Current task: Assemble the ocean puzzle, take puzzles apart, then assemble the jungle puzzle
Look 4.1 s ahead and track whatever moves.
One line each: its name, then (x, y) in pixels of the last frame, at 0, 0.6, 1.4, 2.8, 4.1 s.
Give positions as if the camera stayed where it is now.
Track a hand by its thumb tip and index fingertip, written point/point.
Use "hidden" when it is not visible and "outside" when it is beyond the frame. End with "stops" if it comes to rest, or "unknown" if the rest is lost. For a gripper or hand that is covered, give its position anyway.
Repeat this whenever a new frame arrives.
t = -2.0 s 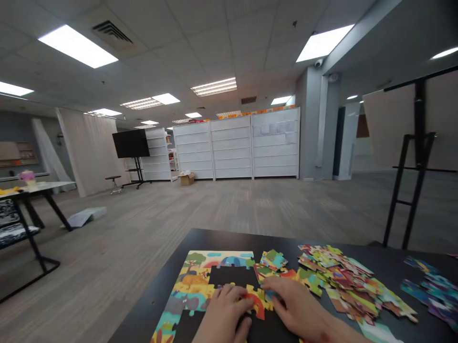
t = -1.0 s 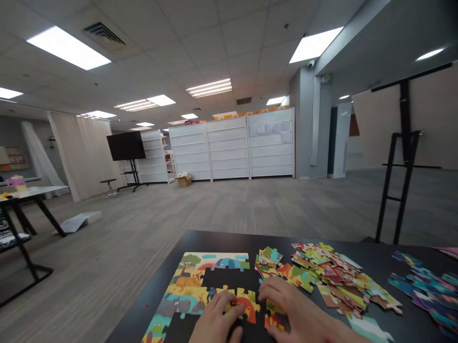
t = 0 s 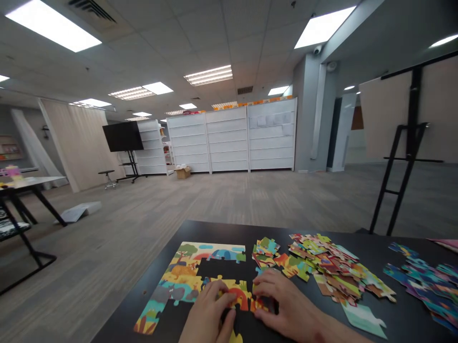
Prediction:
yellow and orange puzzle section: hidden hidden hidden outside (268, 313)
left hand: (229, 311)/(238, 301) (231, 315)/(239, 301) (261, 337)/(261, 307) outside (231, 331)/(235, 307)
right hand: (260, 312)/(254, 302) (263, 309)/(253, 293) (277, 287)/(261, 280) (272, 286)/(257, 286) (287, 297)/(278, 277)

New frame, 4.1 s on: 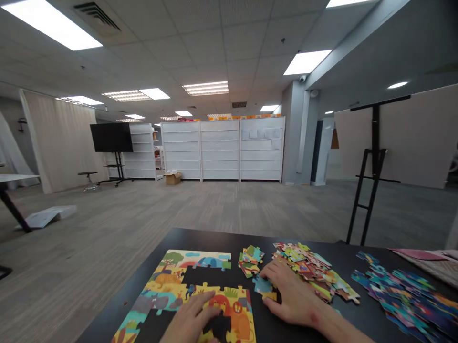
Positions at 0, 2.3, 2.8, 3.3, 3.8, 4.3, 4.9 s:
blue and yellow elephant puzzle piece: (263, 287) (216, 276) stops
right hand: (267, 301)/(260, 282) (216, 274)/(215, 270) (241, 261)/(239, 268) (247, 268)/(243, 276) (255, 267)/(245, 267) (260, 268)/(247, 252) (258, 265)/(252, 243)

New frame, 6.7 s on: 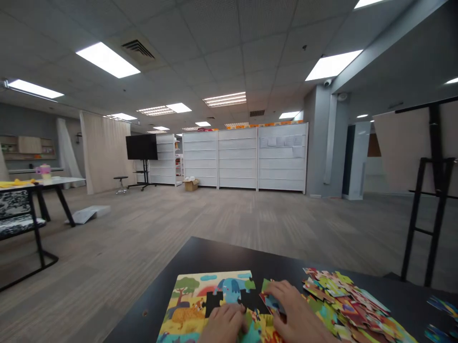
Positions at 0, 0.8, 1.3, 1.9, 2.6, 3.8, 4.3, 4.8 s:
blue and green elephant puzzle piece: (270, 302) (248, 294) (249, 298) (247, 298) hidden (244, 302) stops
lime green puzzle piece: (250, 333) hidden hidden hidden (235, 330) (166, 298) (173, 317) hidden
right hand: (278, 312)/(264, 295) (248, 294)/(247, 290) (253, 285)/(248, 277) (249, 298)/(243, 285) (245, 297)/(244, 297) (245, 302)/(243, 299) (248, 302)/(245, 300) (246, 303)/(246, 305)

